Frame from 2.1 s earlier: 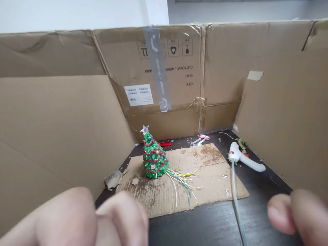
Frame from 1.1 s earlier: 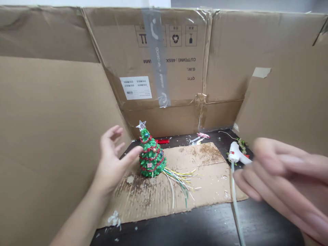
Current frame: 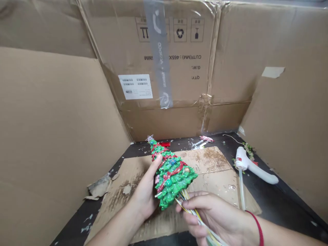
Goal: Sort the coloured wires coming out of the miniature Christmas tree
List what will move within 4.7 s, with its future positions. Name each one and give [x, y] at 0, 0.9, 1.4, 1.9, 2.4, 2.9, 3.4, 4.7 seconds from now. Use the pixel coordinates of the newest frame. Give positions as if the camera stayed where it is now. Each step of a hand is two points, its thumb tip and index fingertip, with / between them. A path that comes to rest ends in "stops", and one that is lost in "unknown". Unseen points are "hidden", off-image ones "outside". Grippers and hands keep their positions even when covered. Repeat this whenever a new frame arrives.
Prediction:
miniature green Christmas tree: [169, 175] [166, 175] [169, 179] [176, 193] [168, 180] [168, 179] [167, 180] [177, 194]
bundle of coloured wires: [194, 215] [185, 199] [192, 212] [188, 218] [183, 224] [196, 228] [195, 227] [194, 242]
left hand: [165, 156]/[176, 160] [160, 156]/[169, 159] [164, 161]/[175, 162] [168, 170]/[179, 165] [167, 161]/[170, 165] [167, 163]/[169, 160] [163, 162]/[167, 161] [170, 171]/[177, 173]
right hand: [183, 203]/[177, 212] [185, 201]/[191, 219] [185, 201]/[190, 218] [183, 211]/[198, 224] [182, 234]/outside [184, 216]/[183, 230] [186, 207]/[177, 186] [182, 220]/[191, 225]

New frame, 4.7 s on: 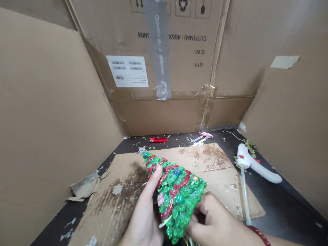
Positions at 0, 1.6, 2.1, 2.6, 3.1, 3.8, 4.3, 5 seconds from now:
miniature green Christmas tree: [173, 191] [144, 163] [161, 180] [166, 185] [158, 177] [135, 156] [135, 156] [155, 173]
bundle of coloured wires: [190, 241] [181, 209] [191, 231] [197, 234] [187, 221] [171, 195] [172, 190] [181, 211]
left hand: [167, 169]/[174, 172] [139, 149]/[145, 145] [150, 158]/[158, 155] [157, 165]/[166, 165] [148, 156]/[156, 153] [123, 144]/[129, 140] [135, 144]/[136, 141] [141, 152]/[151, 147]
right hand: [179, 226]/[189, 232] outside [177, 210]/[175, 200] [177, 205]/[168, 203] [186, 215]/[189, 219] [187, 202]/[200, 216] [191, 195]/[203, 209] [181, 222]/[169, 202]

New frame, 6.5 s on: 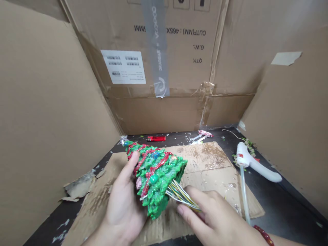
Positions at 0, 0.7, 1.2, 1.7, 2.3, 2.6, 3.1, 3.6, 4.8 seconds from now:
miniature green Christmas tree: [156, 174] [160, 178] [158, 176] [140, 160] [128, 152] [133, 154] [155, 176] [165, 185] [158, 177]
bundle of coloured wires: [181, 195] [186, 201] [185, 202] [176, 202] [166, 189] [169, 191] [184, 219] [189, 241] [192, 236]
left hand: [144, 152]/[155, 151] [149, 157]/[160, 155] [149, 155]/[160, 153] [126, 146]/[134, 146] [113, 139]/[121, 136] [119, 141]/[128, 138] [142, 154]/[156, 150] [154, 161]/[164, 159] [147, 157]/[158, 152]
right hand: [179, 210]/[188, 214] [173, 225]/[168, 199] [179, 217]/[181, 219] outside/[194, 245] outside [191, 220]/[198, 237] [195, 220]/[188, 222] [181, 208]/[183, 216] [176, 207]/[174, 204]

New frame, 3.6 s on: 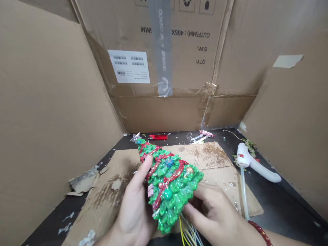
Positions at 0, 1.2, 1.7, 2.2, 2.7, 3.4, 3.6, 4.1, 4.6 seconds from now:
miniature green Christmas tree: [168, 181] [161, 173] [155, 165] [154, 164] [155, 167] [161, 171] [161, 169] [159, 160] [154, 157]
bundle of coloured wires: [191, 234] [195, 229] [182, 195] [178, 189] [178, 193] [182, 202] [182, 199] [183, 191] [185, 188]
left hand: [158, 158]/[167, 156] [151, 153]/[161, 150] [143, 148]/[152, 144] [143, 146]/[149, 141] [145, 148]/[153, 145] [153, 157]/[154, 150] [159, 156]/[157, 149] [158, 152]/[152, 145] [148, 143]/[153, 141]
right hand: [184, 203]/[185, 210] [179, 202]/[176, 199] [180, 205]/[183, 224] [184, 193]/[189, 214] [187, 205]/[194, 219] [197, 209]/[190, 212] [195, 207]/[189, 210] [189, 199]/[192, 207] [190, 194]/[183, 179]

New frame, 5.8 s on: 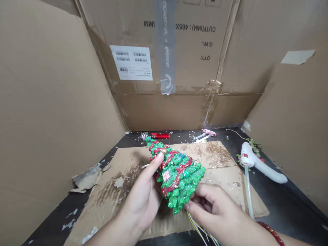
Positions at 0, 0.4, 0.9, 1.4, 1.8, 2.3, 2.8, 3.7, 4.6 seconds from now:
miniature green Christmas tree: [175, 173] [176, 174] [176, 175] [177, 175] [176, 175] [167, 168] [160, 171] [156, 169] [161, 177]
bundle of coloured wires: [201, 231] [202, 231] [206, 235] [206, 235] [205, 233] [203, 220] [180, 201] [169, 215] [179, 230]
left hand: [165, 154]/[171, 152] [166, 154]/[170, 152] [166, 155]/[171, 152] [167, 154]/[171, 152] [166, 154]/[170, 151] [155, 149]/[161, 144] [149, 148]/[153, 148] [146, 146]/[153, 154] [149, 145]/[154, 164]
right hand: [185, 203]/[188, 214] [189, 204]/[192, 216] [189, 203]/[187, 211] [189, 204]/[191, 213] [187, 201]/[190, 210] [187, 194]/[186, 185] [184, 213]/[185, 239] outside [195, 185]/[194, 189]

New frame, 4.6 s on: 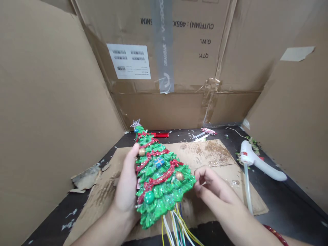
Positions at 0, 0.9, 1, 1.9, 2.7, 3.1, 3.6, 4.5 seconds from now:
miniature green Christmas tree: [159, 176] [174, 170] [175, 171] [176, 173] stops
left hand: [146, 145]/[152, 163] [180, 172]/[170, 153] [179, 173]/[172, 153] [160, 162]/[160, 162] [163, 165]/[162, 167] stops
right hand: [194, 184]/[193, 188] [193, 193]/[190, 160] [195, 192]/[191, 161] [201, 184]/[187, 169] [202, 186]/[188, 170] [207, 191]/[188, 178] [205, 198]/[185, 186] [198, 198]/[180, 188]

